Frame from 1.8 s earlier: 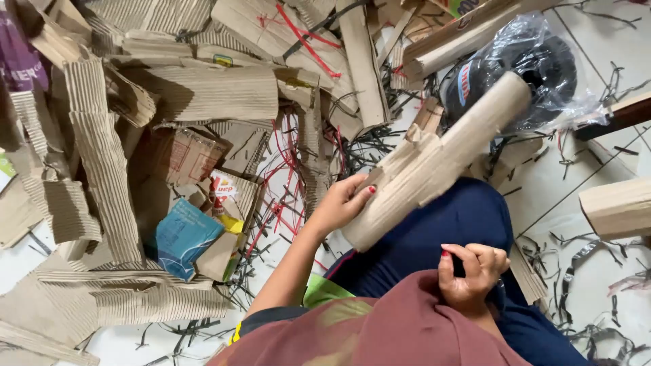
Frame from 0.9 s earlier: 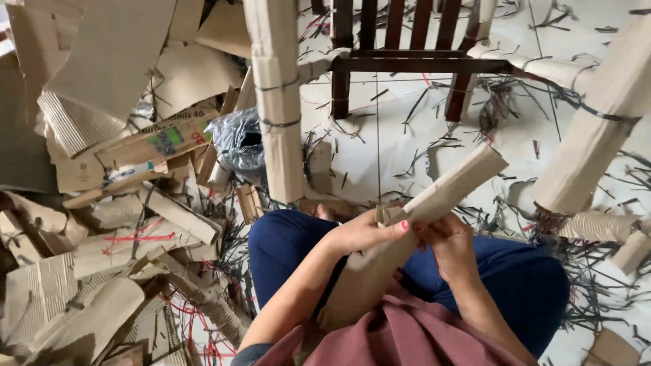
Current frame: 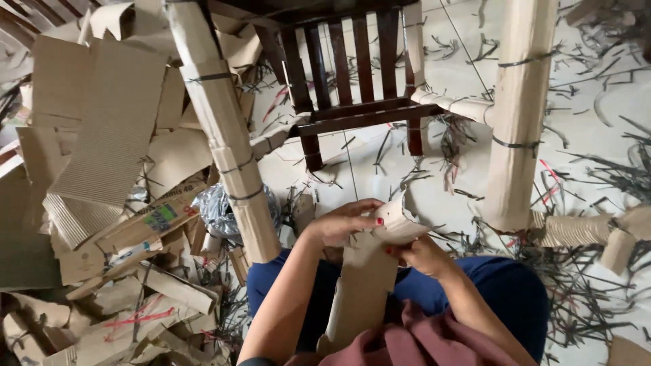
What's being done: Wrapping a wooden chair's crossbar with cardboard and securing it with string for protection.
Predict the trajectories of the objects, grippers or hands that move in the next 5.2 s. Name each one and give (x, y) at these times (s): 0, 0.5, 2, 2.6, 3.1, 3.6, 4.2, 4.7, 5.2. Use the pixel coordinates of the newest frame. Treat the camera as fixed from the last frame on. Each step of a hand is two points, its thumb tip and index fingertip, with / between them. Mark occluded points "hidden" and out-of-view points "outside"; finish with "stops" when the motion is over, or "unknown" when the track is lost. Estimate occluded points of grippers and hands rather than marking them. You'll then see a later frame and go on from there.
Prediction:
long brown cardboard strip: (374, 249) (365, 129) (350, 112) (353, 124) (351, 120) (358, 124) stops
black plastic string: hidden hidden hidden hidden hidden hidden hidden (392, 213) (370, 236)
left hand: (379, 221)/(383, 209) (339, 176)/(308, 142) (316, 114)/(333, 104) (330, 133)/(336, 114) (339, 141)/(329, 111) (341, 192)/(349, 173) (370, 296)/(370, 278) (382, 274)/(378, 257) (366, 243)/(365, 241)
right hand: (389, 252)/(392, 250) (369, 132)/(374, 138) (393, 108)/(370, 107) (388, 120)/(368, 114) (376, 135)/(367, 116) (365, 158)/(365, 142) (392, 245)/(381, 237) (399, 235)/(395, 225) (380, 256)/(381, 243)

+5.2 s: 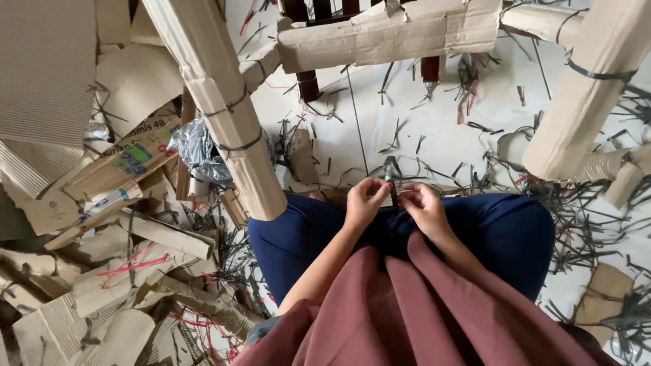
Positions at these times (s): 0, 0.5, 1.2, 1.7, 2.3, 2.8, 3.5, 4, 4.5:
black plastic string: (392, 180) (352, 178) (358, 178) (386, 183) (388, 182) (387, 183) (396, 175) (401, 149) (376, 136)
left hand: (388, 188)/(386, 186) (360, 188)/(358, 191) (363, 183)/(361, 186) (381, 187)/(379, 185) (384, 193)/(384, 188) (382, 189)/(385, 188) (374, 210)/(370, 214) (377, 150)/(385, 154) (369, 136)/(376, 117)
right hand: (402, 202)/(403, 188) (379, 216)/(378, 203) (374, 215)/(374, 204) (401, 190)/(397, 189) (390, 191)/(392, 186) (390, 192)/(389, 191) (440, 133)/(440, 134) (397, 159)/(397, 162) (385, 199)/(378, 186)

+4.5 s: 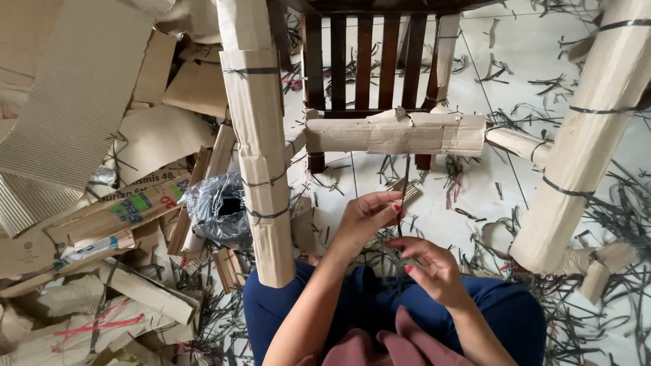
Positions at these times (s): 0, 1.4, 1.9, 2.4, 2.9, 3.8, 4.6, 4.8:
black plastic string: (401, 211) (380, 140) (376, 147) (380, 157) (382, 161) (385, 166) (387, 145) (392, 126)
left hand: (394, 211)/(401, 194) (379, 152)/(386, 151) (373, 153)/(380, 152) (375, 165)/(368, 160) (380, 163)/(376, 159) (385, 175)/(386, 177) (388, 159)/(391, 163) (387, 135)/(394, 125)
right hand: (407, 273)/(402, 260) (367, 124)/(375, 127) (361, 126)/(373, 128) (367, 118)/(384, 138) (362, 129)/(373, 137) (388, 142)/(376, 137) (387, 141)/(384, 134) (404, 132)/(396, 133)

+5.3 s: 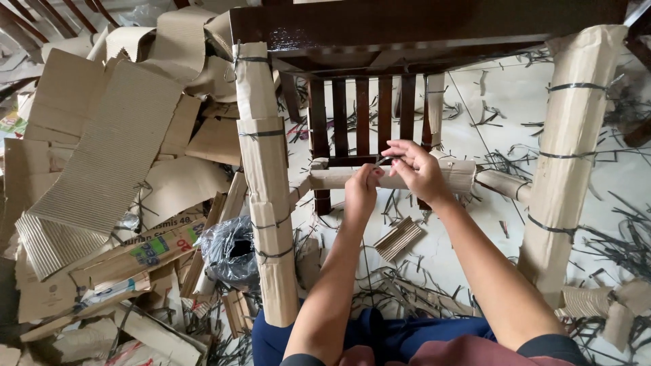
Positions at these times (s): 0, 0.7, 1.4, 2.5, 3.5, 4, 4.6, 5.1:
black plastic string: (384, 161) (379, 170) (368, 172) (373, 171) (378, 183) (374, 174) (367, 178) (368, 188)
left hand: (375, 172)/(383, 173) (371, 174)/(376, 169) (360, 163)/(346, 156) (380, 184)/(378, 183) (385, 230)/(388, 237) (366, 188)/(360, 179) (370, 186)/(355, 161) (374, 200)/(370, 196)
right hand: (395, 162)/(386, 145) (379, 169)/(377, 166) (380, 174)/(377, 177) (379, 172)/(371, 175) (366, 149)/(362, 149) (373, 150)/(373, 144) (374, 178)/(371, 167) (364, 184)/(365, 177)

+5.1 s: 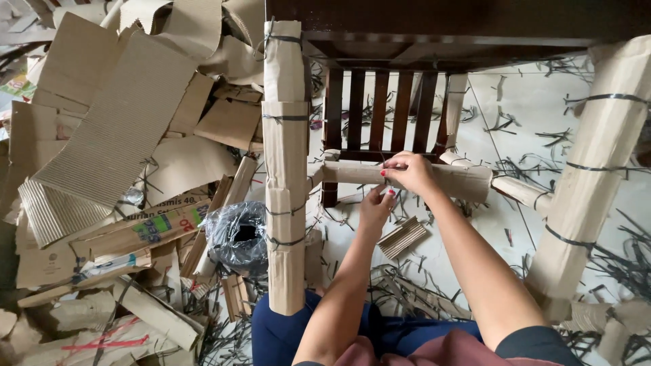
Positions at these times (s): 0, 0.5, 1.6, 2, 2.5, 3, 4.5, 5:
black plastic string: (387, 178) (385, 181) (386, 164) (384, 165) (382, 168) (376, 167) (382, 166) (382, 166)
left hand: (392, 191)/(386, 187) (377, 208)/(389, 211) (381, 168)/(376, 119) (386, 172)/(363, 133) (384, 177)/(359, 148) (374, 167)/(363, 136) (402, 343)/(403, 324) (402, 343)/(404, 320)
right hand: (383, 174)/(384, 166) (386, 165)/(386, 163) (387, 167)/(387, 163) (388, 158)/(390, 156) (390, 163)/(384, 163) (383, 169)/(382, 167) (447, 292)/(446, 288) (420, 307)/(425, 304)

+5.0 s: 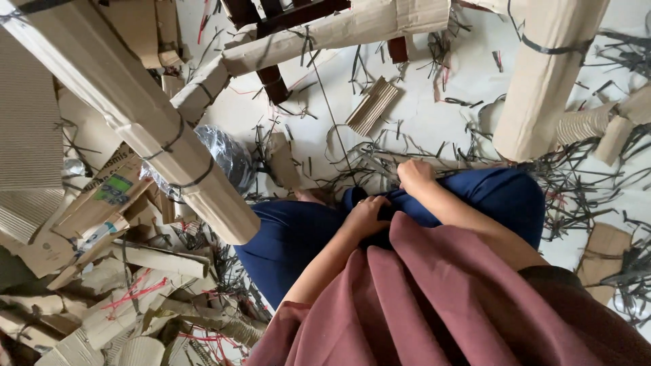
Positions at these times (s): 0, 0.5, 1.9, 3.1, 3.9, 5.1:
black plastic string: (308, 44) (308, 44) (291, 53) (277, 61) (297, 54) (297, 54)
black-handled scissors: (392, 169) (376, 162) (348, 144) (317, 99) (381, 163) hidden
left hand: (390, 225)/(388, 204) (389, 227)/(387, 205) (295, 37)/(291, 48) (284, 67)/(279, 68) (371, 218)/(348, 203) (331, 163)/(344, 158)
right hand: (402, 185)/(407, 180) (387, 181)/(385, 164) (371, 151)/(345, 171) (343, 94)/(326, 138) (383, 174)/(386, 185) (377, 184)/(375, 181)

